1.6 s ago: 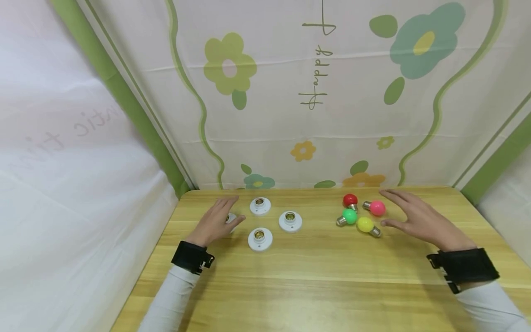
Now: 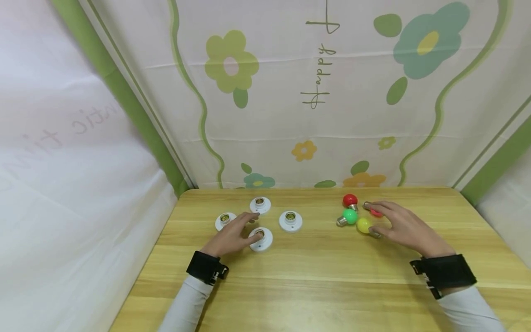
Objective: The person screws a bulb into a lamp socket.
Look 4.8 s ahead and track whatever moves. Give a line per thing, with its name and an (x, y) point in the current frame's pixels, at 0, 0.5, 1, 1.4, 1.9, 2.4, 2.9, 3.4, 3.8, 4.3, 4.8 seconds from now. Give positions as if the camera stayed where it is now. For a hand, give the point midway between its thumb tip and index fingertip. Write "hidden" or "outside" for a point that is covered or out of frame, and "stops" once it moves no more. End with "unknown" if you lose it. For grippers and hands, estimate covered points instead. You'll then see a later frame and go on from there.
left hand: (259, 228) (263, 233) (266, 240) (266, 243) (266, 244) (267, 243) (267, 243) stops

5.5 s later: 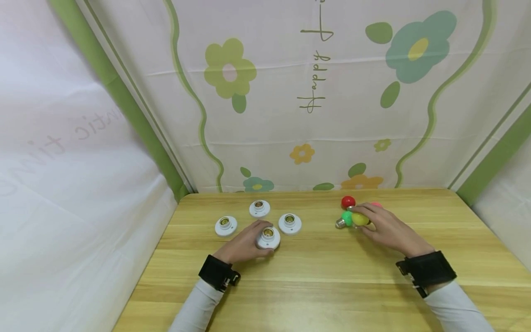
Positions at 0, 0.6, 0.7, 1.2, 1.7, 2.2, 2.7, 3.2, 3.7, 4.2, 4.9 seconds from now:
white lamp socket: (268, 238) (271, 238) (271, 238) (275, 238) (277, 238) (280, 238) (284, 238) (287, 238) (291, 237) (298, 236) (303, 237)
yellow light bulb: (360, 219) (357, 218) (356, 218) (351, 218) (346, 219) (344, 219) (341, 220) (339, 220) (337, 221) (334, 220) (325, 220)
left hand: (273, 242) (275, 243) (275, 243) (279, 242) (282, 243) (284, 243) (289, 242) (291, 242) (296, 240) (303, 240) (308, 241)
right hand: (357, 221) (354, 221) (353, 222) (348, 222) (343, 224) (339, 224) (336, 225) (335, 225) (335, 225) (332, 224) (323, 223)

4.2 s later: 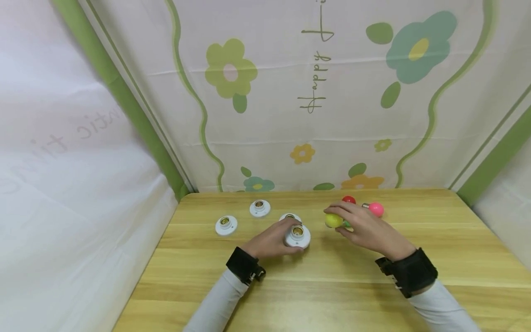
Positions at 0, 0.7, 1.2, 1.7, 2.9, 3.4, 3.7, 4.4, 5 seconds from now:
white lamp socket: (298, 236) (303, 237) (306, 237) (311, 236) (315, 231) stops
yellow light bulb: (334, 220) (325, 220) (323, 219) (319, 220) (318, 219) stops
left hand: (303, 240) (308, 241) (312, 241) (318, 238) (324, 231) stops
right hand: (332, 224) (323, 222) (321, 223) (318, 224) (316, 222) (315, 222) stops

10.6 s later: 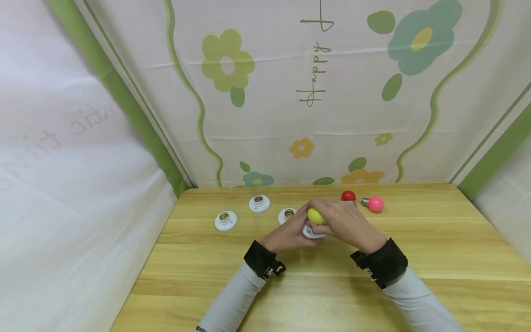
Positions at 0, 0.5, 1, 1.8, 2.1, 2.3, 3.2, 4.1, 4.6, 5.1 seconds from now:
right hand: (309, 220) (311, 214) (312, 210) stops

